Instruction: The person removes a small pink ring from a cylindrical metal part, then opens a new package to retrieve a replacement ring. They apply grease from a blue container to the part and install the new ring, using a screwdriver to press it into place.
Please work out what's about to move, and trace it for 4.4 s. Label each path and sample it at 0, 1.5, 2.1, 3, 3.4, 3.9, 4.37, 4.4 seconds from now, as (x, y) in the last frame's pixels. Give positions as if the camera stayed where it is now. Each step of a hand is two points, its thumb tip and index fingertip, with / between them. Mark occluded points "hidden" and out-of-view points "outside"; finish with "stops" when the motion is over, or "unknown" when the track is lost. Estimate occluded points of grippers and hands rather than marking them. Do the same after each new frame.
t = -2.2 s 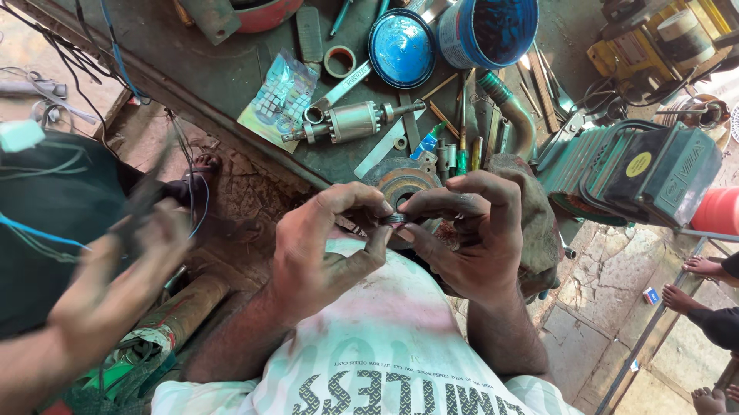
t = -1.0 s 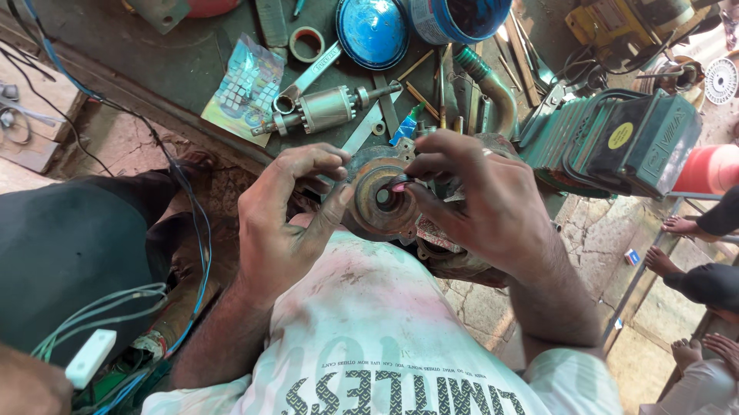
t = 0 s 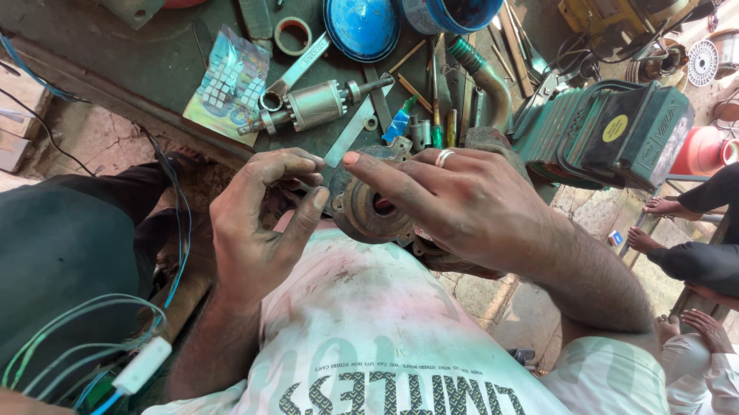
small pink ring: (382, 204) hidden hidden (387, 202) (365, 193) (369, 173) (385, 155) (389, 153)
rusty cylindrical metal pump housing: (375, 202) (381, 192) (382, 182) (388, 200) (366, 191) (367, 172) (381, 156) (383, 154)
left hand: (325, 192)/(306, 167) (370, 237)/(386, 204) (370, 230)/(382, 207) (362, 168)/(364, 128) (339, 150)/(356, 137) (339, 182)/(303, 139) (362, 180)/(305, 120) (363, 179)/(306, 120)
right hand: (411, 234)/(352, 151) (407, 249)/(394, 202) (412, 236)/(405, 221) (401, 250)/(435, 148) (387, 229)/(413, 151) (445, 137)/(410, 65) (445, 88)/(395, 49) (445, 88)/(396, 48)

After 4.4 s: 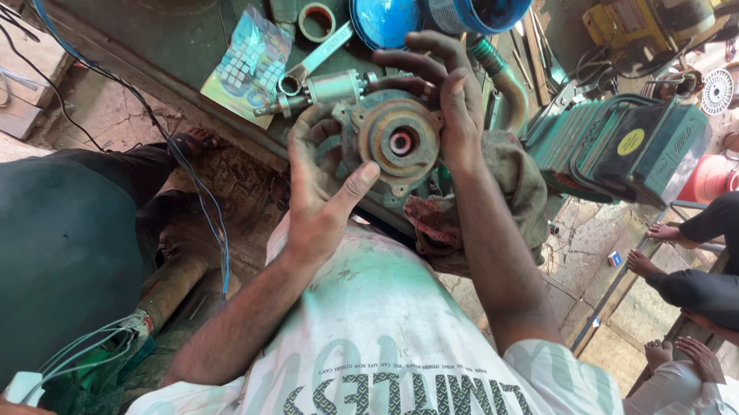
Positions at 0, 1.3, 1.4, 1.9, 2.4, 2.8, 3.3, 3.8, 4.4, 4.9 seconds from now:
green-handled screwdriver: (458, 105) (458, 105) (458, 105) (458, 105) (458, 105) (448, 78) (444, 68) (448, 70) (593, 145) (485, 67)
left hand: (372, 168)/(321, 104) (395, 144)/(381, 63) (395, 143)/(382, 62) (395, 141)/(404, 56) (376, 98)/(362, 38) (337, 128)/(325, 95) (350, 117)/(337, 95) (340, 115)/(327, 95) (417, 201)/(381, 58) (416, 197)/(367, 45)
right hand: (463, 81)/(417, 40) (408, 135)/(402, 48) (410, 133)/(407, 50) (481, 122)/(495, 56) (449, 137)/(456, 104) (452, 133)/(468, 80) (430, 149)/(454, 90) (433, 145)/(459, 88) outside/(661, 181) (549, 165)/(466, 172)

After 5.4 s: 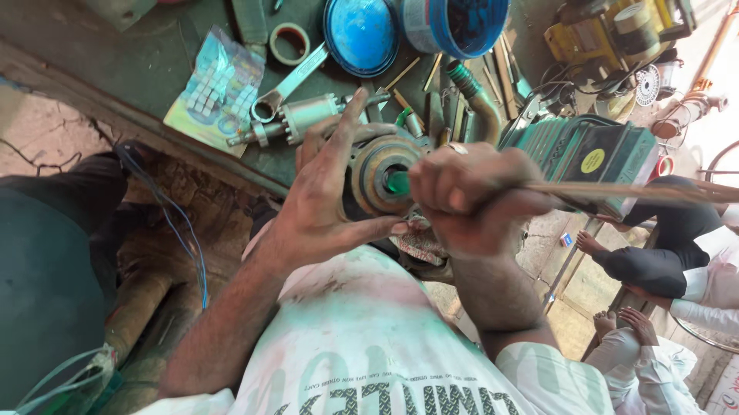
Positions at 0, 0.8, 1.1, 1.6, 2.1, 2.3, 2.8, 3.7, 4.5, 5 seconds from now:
green-handled screwdriver: (520, 188) (544, 185) (483, 189) (542, 192) (555, 188) (594, 211) (549, 227) (524, 214) (553, 210) (588, 247)
left hand: (406, 234)/(354, 92) (405, 232)/(352, 93) (404, 226)/(351, 89) (406, 229)/(357, 92) (407, 232)/(352, 93) (409, 233)/(355, 94) (413, 224)/(361, 100) (410, 226)/(363, 103) (408, 225)/(379, 129) (397, 228)/(385, 183)
right hand: (551, 208)/(465, 209) (545, 215)/(459, 210) (501, 221)/(436, 209) (510, 217)/(441, 212) (540, 213)/(457, 208) (582, 225)/(500, 237) (715, 271)/(550, 258) (557, 230)/(474, 231) (655, 247)/(559, 245) (688, 294)/(595, 278)

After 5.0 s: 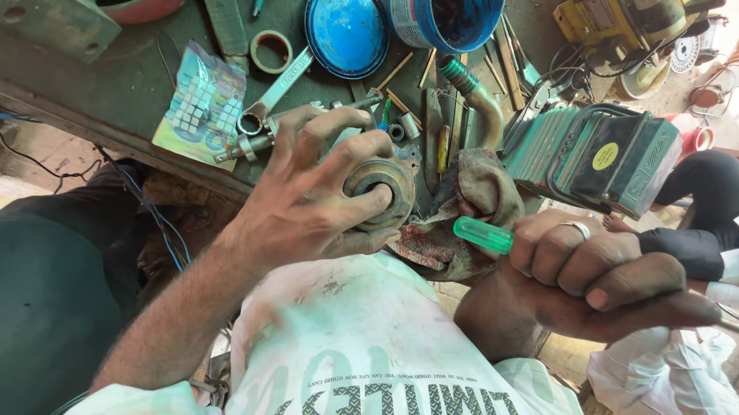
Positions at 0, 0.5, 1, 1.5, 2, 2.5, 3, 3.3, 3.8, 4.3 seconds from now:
small pink ring: hidden hidden hidden (381, 201) (335, 183) (340, 182) (351, 190) (359, 196) (358, 198) (321, 180)
rusty cylindrical metal pump housing: (379, 194) (379, 192) (380, 192) (379, 190) (376, 192) (377, 194) (380, 195) (386, 196) (383, 196) (358, 184)
green-handled screwdriver: (589, 271) (593, 260) (596, 265) (589, 264) (586, 276) (537, 244) (543, 251) (567, 258) (525, 204) (472, 224)
left hand: (389, 242)/(373, 197) (389, 237)/(378, 196) (392, 234)/(382, 196) (395, 233)/(376, 194) (347, 204)/(333, 184) (393, 256)/(335, 177) (391, 261)/(340, 183) (393, 261)/(341, 184) (386, 260)/(340, 188) (358, 188)/(309, 165)
right hand: (711, 314)/(603, 296) (737, 321)/(619, 293) outside/(619, 310) outside/(613, 311) outside/(617, 324) (704, 315)/(546, 285) (701, 323)/(577, 299) (713, 325)/(586, 297) (622, 211)/(535, 170) (458, 233)/(438, 181)

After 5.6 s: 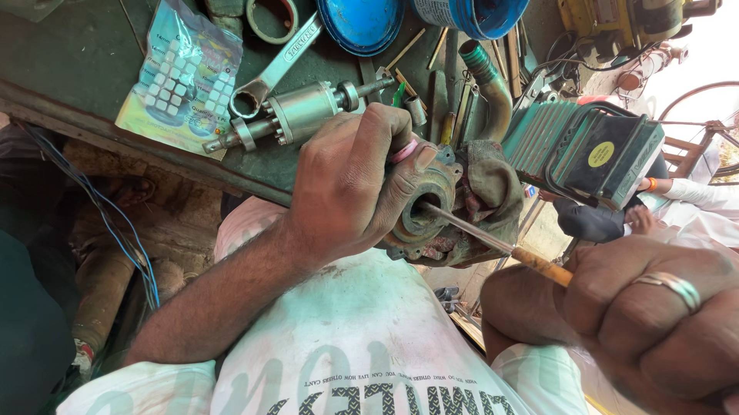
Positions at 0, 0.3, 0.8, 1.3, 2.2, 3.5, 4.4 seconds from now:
small pink ring: (404, 151) (402, 148) (401, 145) (398, 152) (389, 151) (367, 151) (368, 150)
green-handled screwdriver: (552, 271) (556, 281) (544, 278) (554, 284) (541, 288) (510, 283) (526, 270)
left hand: (433, 155)/(404, 140) (431, 148)/(403, 137) (431, 148)/(402, 131) (423, 153)/(397, 140) (413, 152)/(388, 142) (388, 154)/(365, 138) (390, 151)/(367, 134)
right hand: (704, 399)/(673, 367) (646, 373)/(659, 373) (651, 379)/(653, 379) (660, 382)/(685, 374) (711, 379)/(670, 366) (664, 396)/(674, 376) (688, 394)/(679, 375)

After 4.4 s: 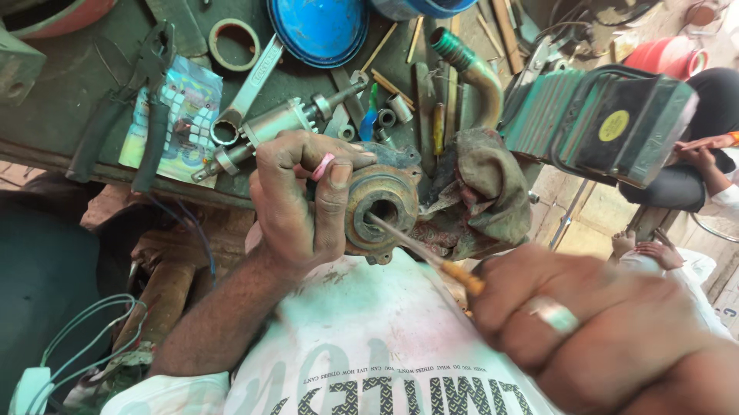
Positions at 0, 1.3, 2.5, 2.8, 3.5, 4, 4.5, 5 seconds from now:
small pink ring: (322, 167) (334, 163) (355, 163) (355, 164) (357, 166) (356, 168) (355, 171) (347, 165)
green-handled screwdriver: (471, 282) (533, 303) (464, 301) (507, 265) (534, 264) (516, 288) (504, 277) (481, 285)
left hand: (344, 165)/(320, 151) (357, 159)/(330, 148) (382, 161)/(353, 147) (382, 163)/(353, 150) (383, 165)/(351, 150) (383, 167)/(351, 154) (380, 167)/(350, 158) (373, 165)/(341, 154)
right hand: outside/(641, 398) outside outside outside/(680, 409) outside/(718, 391) outside outside/(683, 403) outside

